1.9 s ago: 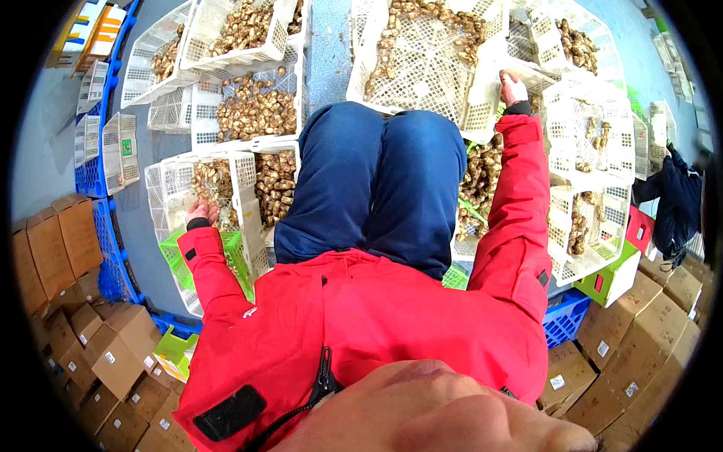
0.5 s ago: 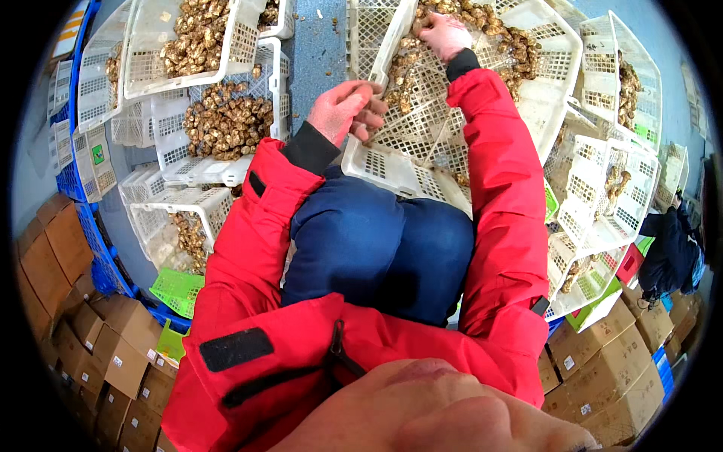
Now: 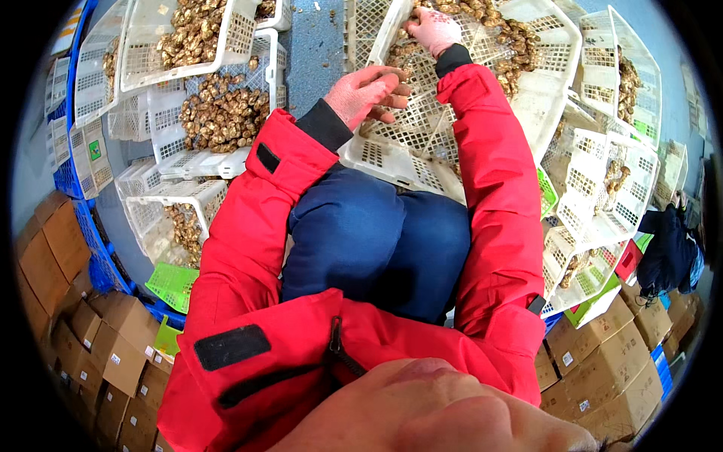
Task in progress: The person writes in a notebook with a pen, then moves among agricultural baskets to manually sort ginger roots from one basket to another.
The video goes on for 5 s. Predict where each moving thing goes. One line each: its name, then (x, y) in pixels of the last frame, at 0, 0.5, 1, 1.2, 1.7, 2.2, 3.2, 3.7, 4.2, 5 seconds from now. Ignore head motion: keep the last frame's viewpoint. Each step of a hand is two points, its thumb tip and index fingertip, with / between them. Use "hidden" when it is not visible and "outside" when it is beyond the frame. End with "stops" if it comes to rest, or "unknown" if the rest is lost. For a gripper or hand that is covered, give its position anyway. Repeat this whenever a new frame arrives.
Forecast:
short pale ginger root: hidden hidden hidden hidden hidden (350, 94) (358, 101) (346, 94) (339, 120) (336, 122)
long brown ginger root: hidden hidden hidden hidden hidden hidden (381, 82) (358, 71) (358, 97) (354, 95)
brown ginger root: hidden hidden hidden hidden hidden hidden hidden (447, 49) (400, 58) (447, 92)
left hand: (391, 72)/(403, 75) (381, 64)/(396, 71) (378, 62)/(391, 70) (372, 63)/(388, 70) (356, 54)/(371, 47) (356, 62)/(370, 57) (354, 62)/(375, 56) (320, 48)/(360, 49) (317, 69)/(359, 60) (316, 80)/(350, 64)
right hand: (411, 23)/(419, 15) (414, 22)/(418, 15) (419, 25)/(421, 14) (427, 29)/(427, 20) (413, 31)/(414, 30) (415, 61)/(414, 48) (419, 24)/(431, 22) (456, 53)/(447, 65) (420, 76)/(394, 55) (463, 104)/(445, 106)

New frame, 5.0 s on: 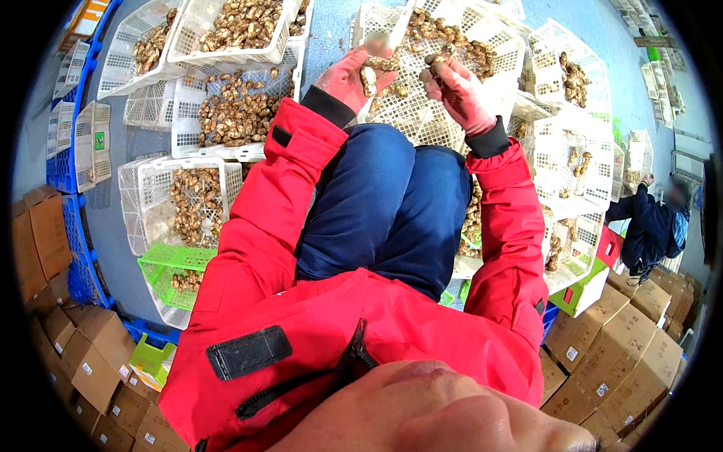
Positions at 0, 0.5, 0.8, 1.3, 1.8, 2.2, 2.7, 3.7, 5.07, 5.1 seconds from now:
short pale ginger root: (368, 80) (365, 82) (357, 88) (271, 36) hidden hidden hidden hidden hidden hidden
long brown ginger root: (382, 63) (381, 66) (368, 62) (268, 15) hidden hidden hidden hidden hidden hidden
brown ginger root: (436, 60) (446, 58) (450, 59) (451, 76) (429, 70) (364, 67) (300, 51) hidden hidden hidden
stubby ginger root: hidden hidden hidden hidden hidden hidden hidden hidden (310, 12) (284, 8)
left hand: (361, 51)/(381, 46) (359, 56)/(376, 50) (349, 55)/(370, 58) (255, 17)/(272, 13) (341, 42)/(352, 33) (360, 62)/(369, 58) (305, 54)/(309, 46) (382, 69)/(391, 74) (298, 9)/(322, 10) (281, 11)/(304, 10)
right hand: (446, 66)/(436, 69) (453, 62)/(436, 58) (456, 61)/(439, 61) (450, 82)/(442, 77) (428, 81)/(421, 78) (445, 77)/(440, 63) (509, 83)/(504, 79) (463, 94)/(472, 86) (444, 70)/(437, 63) (451, 68)/(446, 61)

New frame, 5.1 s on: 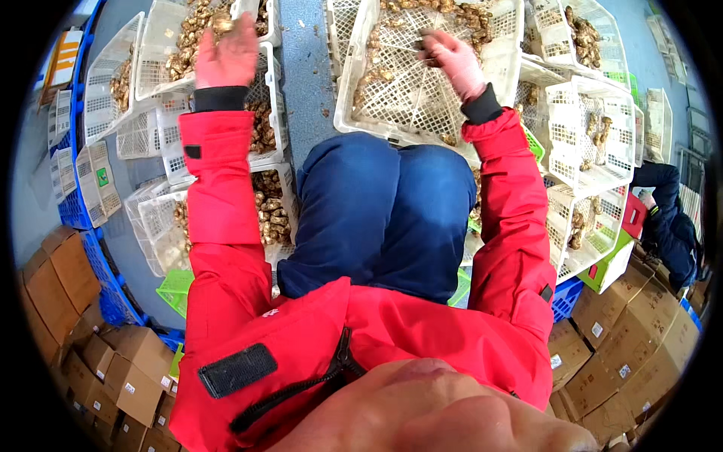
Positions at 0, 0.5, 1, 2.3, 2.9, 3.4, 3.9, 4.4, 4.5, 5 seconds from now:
pale ginger root: hidden hidden (433, 22) (364, 50) (372, 60) (367, 52) (322, 68) (319, 82) (326, 81) hidden
left hand: (220, 27)/(248, 16) (343, 62)/(363, 65) (363, 55)/(374, 47) (284, 35)/(332, 10) (374, 68)/(372, 54) (360, 62)/(371, 67) (321, 82)/(333, 79) (328, 91)/(317, 68) (322, 92)/(315, 73) (169, 226)/(153, 221)
right hand: (441, 41)/(434, 33) (477, 34)/(488, 30) (448, 27)/(450, 6) (394, 45)/(379, 28) (387, 52)/(387, 34) (410, 40)/(400, 30) (374, 52)/(364, 42) (332, 73)/(328, 56) (336, 71)/(332, 57) (496, 39)/(488, 34)

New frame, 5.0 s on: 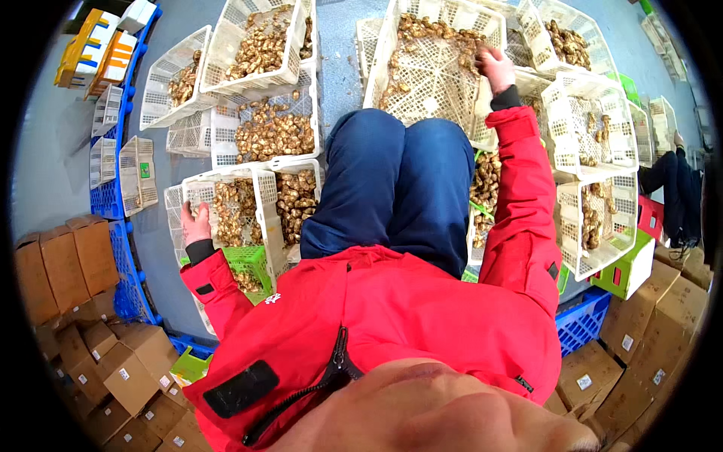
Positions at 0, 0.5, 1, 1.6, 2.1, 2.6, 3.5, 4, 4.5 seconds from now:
white perforated plastic basket: (435, 70) (431, 71) (426, 45) (410, 84) (406, 83) (410, 81) (404, 70) stops
left hand: (208, 201)/(193, 196) (353, 94)/(351, 86) (353, 97)/(350, 84) (349, 107)/(345, 99) (351, 108)/(347, 102) (352, 109)/(348, 104) (366, 82)/(376, 85) stops
right hand: (478, 53)/(473, 51) (480, 84)/(484, 85) (501, 71)/(507, 71) (477, 81)/(480, 82) (412, 86)/(408, 81) (402, 91)/(401, 88) (375, 65)/(383, 65) (378, 70)/(381, 71) (386, 70)/(395, 66)

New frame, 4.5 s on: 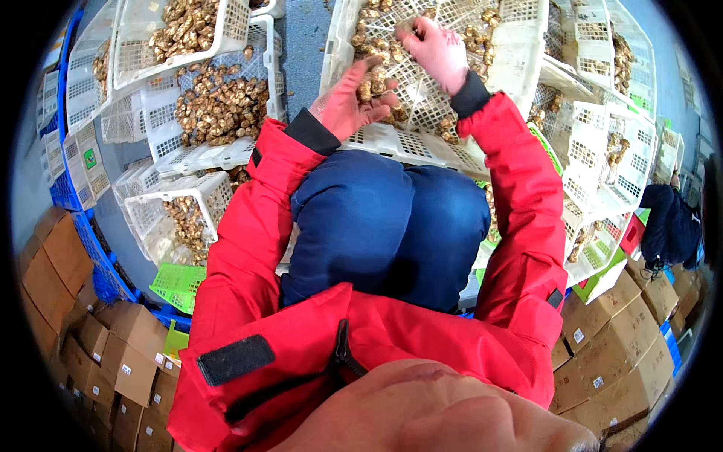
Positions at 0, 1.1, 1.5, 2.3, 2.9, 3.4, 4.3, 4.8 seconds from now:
handful of ginger roots: (373, 88) (378, 74) (374, 81) (382, 80) (353, 79) (172, 162) hidden hidden
left hand: (363, 64)/(382, 63) (364, 51)/(389, 53) (372, 61)/(384, 56) (367, 56)/(388, 56) (344, 63)/(356, 51) (161, 148)/(164, 135) (292, 94)/(302, 82) (183, 230)/(167, 227)
right hand: (398, 39)/(411, 30) (401, 2)/outside (382, 17)/(386, 14) (402, 43)/(407, 21) outside (402, 1)/outside (347, 82)/(327, 53) (394, 53)/(398, 38)

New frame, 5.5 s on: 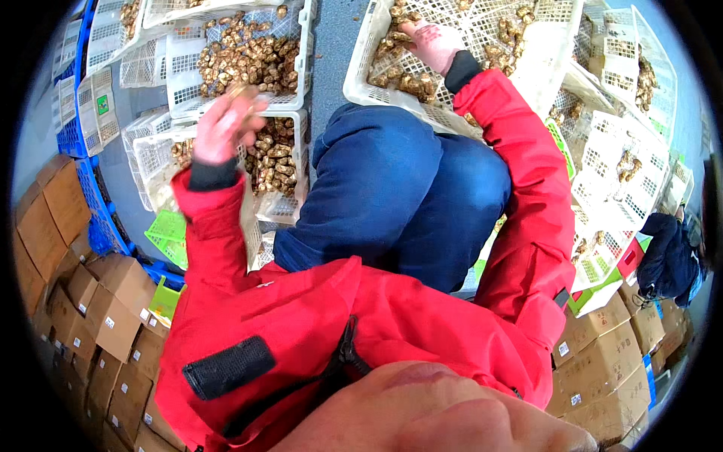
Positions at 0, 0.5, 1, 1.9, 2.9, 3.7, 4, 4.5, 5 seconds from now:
pale-tipped ginger root: hidden (376, 44) (353, 50) hidden hidden hidden hidden hidden hidden
small tan ginger root: hidden hidden hidden (425, 26) (222, 104) hidden hidden hidden hidden
slender ginger root: hidden hidden hidden hidden hidden hidden hidden (484, 38) (420, 31)
left hand: (241, 98)/(252, 91) (329, 86)/(334, 55) (356, 60)/(365, 56) (300, 73)/(318, 69) (222, 110)/(221, 92) (194, 126)/(184, 112) (355, 41)/(366, 22) (392, 48)/(401, 36) (415, 42)/(414, 22)
right hand: (409, 37)/(406, 23) (403, 50)/(396, 46) (399, 56)/(386, 41) (426, 35)/(432, 32) (538, 65)/(533, 49) (507, 52)/(510, 49) (488, 42)/(492, 38) (476, 38)/(487, 36) (452, 36)/(449, 17)

